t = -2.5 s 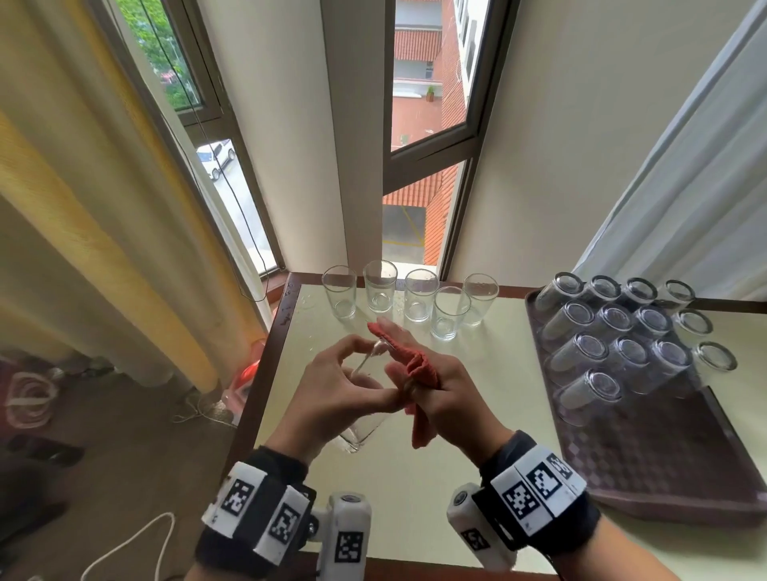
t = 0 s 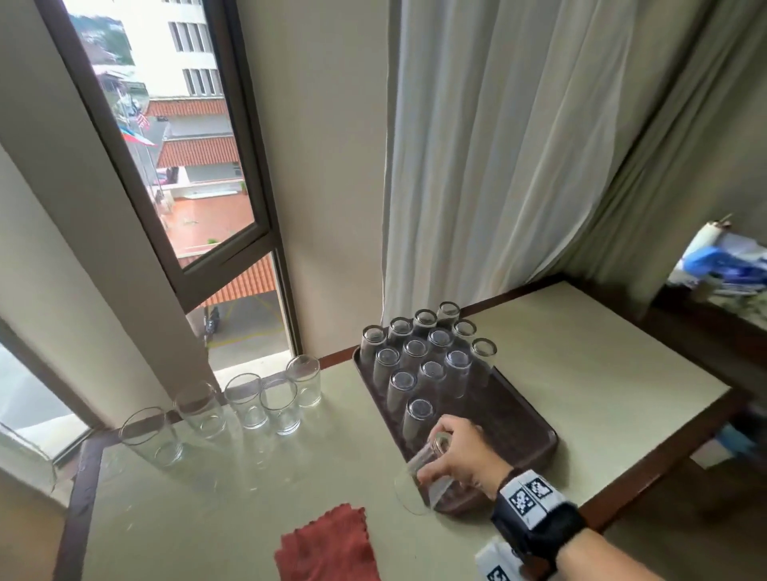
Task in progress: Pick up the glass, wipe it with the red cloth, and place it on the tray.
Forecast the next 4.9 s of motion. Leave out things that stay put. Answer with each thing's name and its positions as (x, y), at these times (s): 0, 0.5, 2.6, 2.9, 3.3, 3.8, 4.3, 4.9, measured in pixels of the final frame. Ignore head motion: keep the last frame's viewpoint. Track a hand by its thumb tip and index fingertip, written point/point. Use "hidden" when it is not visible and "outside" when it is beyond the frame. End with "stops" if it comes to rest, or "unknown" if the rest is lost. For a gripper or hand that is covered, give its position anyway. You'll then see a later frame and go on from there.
clear drinking glass: (153, 437) (153, 437) (153, 437) (153, 437) (153, 437) (153, 436) (97, 413) (36, 437)
red cloth: (327, 547) (327, 547) hidden hidden (323, 494) (271, 406) (203, 371) (71, 427)

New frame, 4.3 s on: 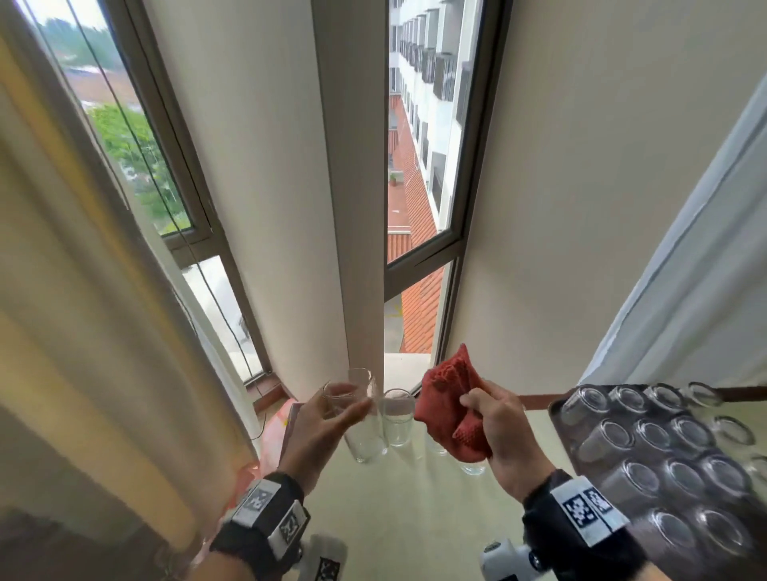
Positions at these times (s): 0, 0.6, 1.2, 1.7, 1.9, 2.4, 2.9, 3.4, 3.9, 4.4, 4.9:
clear drinking glass: (357, 416) (390, 478) (502, 510) (537, 534) (542, 540) (529, 528) (523, 529) (522, 537) (522, 517) (520, 523) (535, 533)
red cloth: (452, 405) (435, 491) (541, 527) (578, 524) (575, 537) (567, 531) (560, 540) (559, 545) (556, 522) (553, 516) (572, 512)
left hand: (374, 405)/(362, 389) (396, 418)/(406, 393) (497, 449)/(499, 424) (578, 483)/(510, 417) (556, 469)/(529, 420) (543, 467)/(510, 404) (527, 468)/(500, 412) (522, 463)/(500, 413) (521, 457)/(490, 390) (522, 465)/(494, 404) (551, 473)/(488, 398)
right hand: (464, 403)/(443, 384) (431, 482)/(439, 388) (536, 485)/(532, 390) (581, 468)/(541, 410) (579, 474)/(546, 410) (562, 481)/(556, 390) (551, 483)/(539, 392) (549, 493)/(532, 398) (564, 457)/(543, 382) (557, 445)/(535, 383) (582, 463)/(543, 394)

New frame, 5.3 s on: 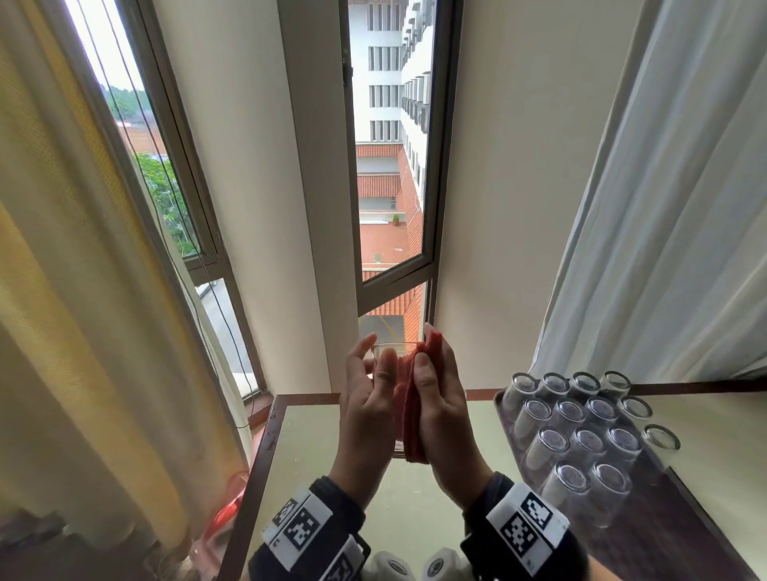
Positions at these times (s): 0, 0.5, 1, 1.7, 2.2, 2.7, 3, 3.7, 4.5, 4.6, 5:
clear drinking glass: (394, 398) (394, 395) (392, 401) (388, 409) (393, 392) (378, 405) (374, 402) (374, 390) (378, 401) (378, 406) (380, 437)
red cloth: (415, 398) (414, 395) (413, 399) (410, 425) (425, 420) (419, 411) (414, 411) (417, 402) (402, 456) (406, 456) (419, 400)
left hand: (386, 351)/(383, 334) (392, 348)/(382, 332) (389, 354)/(381, 328) (418, 380)/(373, 334) (402, 400)/(377, 348) (401, 382)/(381, 380) (384, 368)/(375, 375) (397, 380)/(379, 362) (415, 411)/(364, 362) (408, 417)/(358, 369) (415, 463)/(398, 399)
right hand: (416, 353)/(418, 326) (414, 354)/(418, 323) (419, 351)/(415, 324) (425, 365)/(386, 366) (434, 363)/(410, 364) (419, 365)/(402, 382) (413, 367)/(399, 375) (416, 349)/(398, 367) (397, 390)/(377, 394) (392, 404)/(380, 404) (417, 386)/(399, 369)

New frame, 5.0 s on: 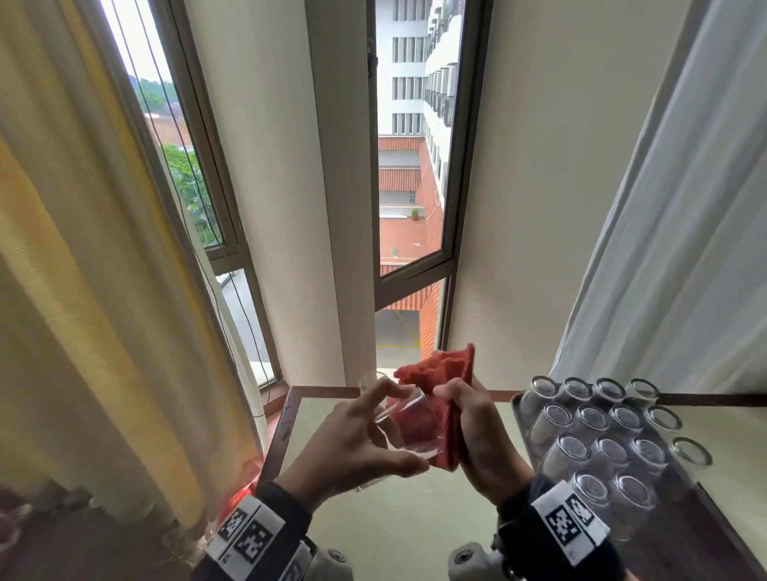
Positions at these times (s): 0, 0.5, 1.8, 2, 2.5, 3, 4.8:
clear drinking glass: (395, 437) (373, 425) (365, 417) (361, 411) (343, 451) (310, 462) hidden
red cloth: (436, 401) (416, 396) (408, 385) (406, 393) (408, 431) (440, 518) (464, 557)
left hand: (431, 466)/(415, 399) (422, 455)/(408, 386) (404, 429)/(377, 375) (403, 425)/(372, 371) (383, 466)/(351, 411) (337, 465)/(307, 421) unknown
right hand: (435, 387)/(417, 368) (392, 397)/(384, 359) (377, 383)/(380, 338) (375, 390)/(372, 365) (395, 436)/(380, 427) (445, 528)/(425, 512) unknown

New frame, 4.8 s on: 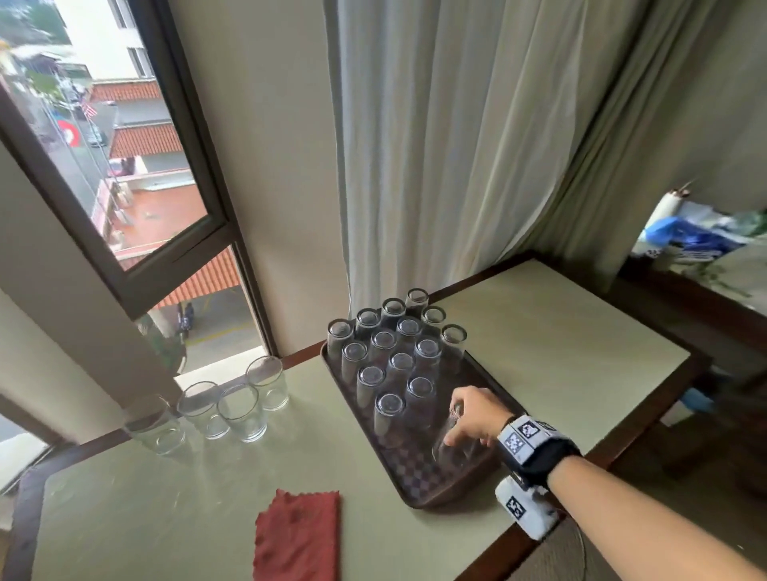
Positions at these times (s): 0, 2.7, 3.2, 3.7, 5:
clear drinking glass: (156, 426) (156, 426) (156, 426) (151, 423) outside
red cloth: (298, 537) hidden (288, 495) (259, 367) outside

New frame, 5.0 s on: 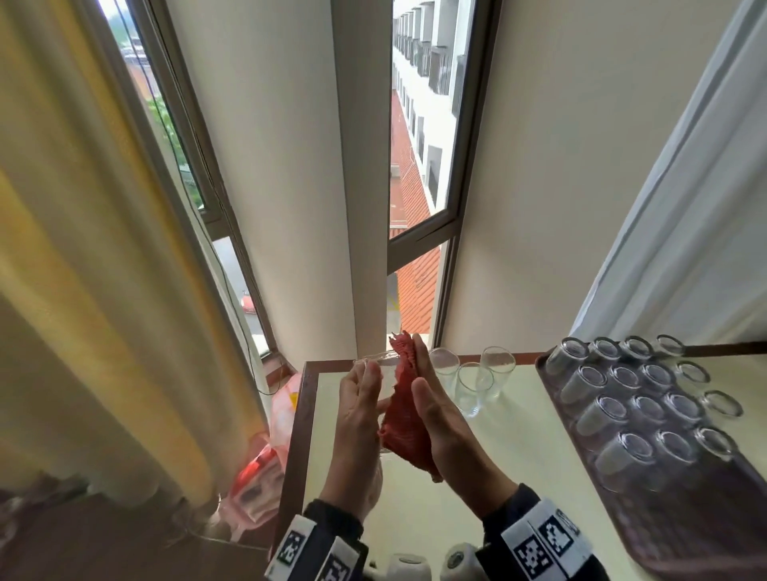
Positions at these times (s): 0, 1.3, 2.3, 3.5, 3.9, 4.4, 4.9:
clear drinking glass: (383, 405) (451, 380) (472, 388) (463, 400) (471, 409) (478, 408) (487, 403)
red cloth: (406, 410) (473, 383) (490, 388) (488, 405) (492, 405) (499, 406) (514, 405)
left hand: (374, 368)/(380, 357) (446, 334)/(428, 315) (486, 341)/(466, 322) (468, 348)/(438, 325) (492, 364)/(461, 334) (501, 361)/(462, 328) (509, 356)/(467, 331)
right hand: (418, 383)/(416, 330) (471, 368)/(479, 304) (484, 339)/(478, 294) (481, 371)/(484, 304) (485, 358)/(472, 306) (494, 361)/(484, 302) (510, 353)/(500, 303)

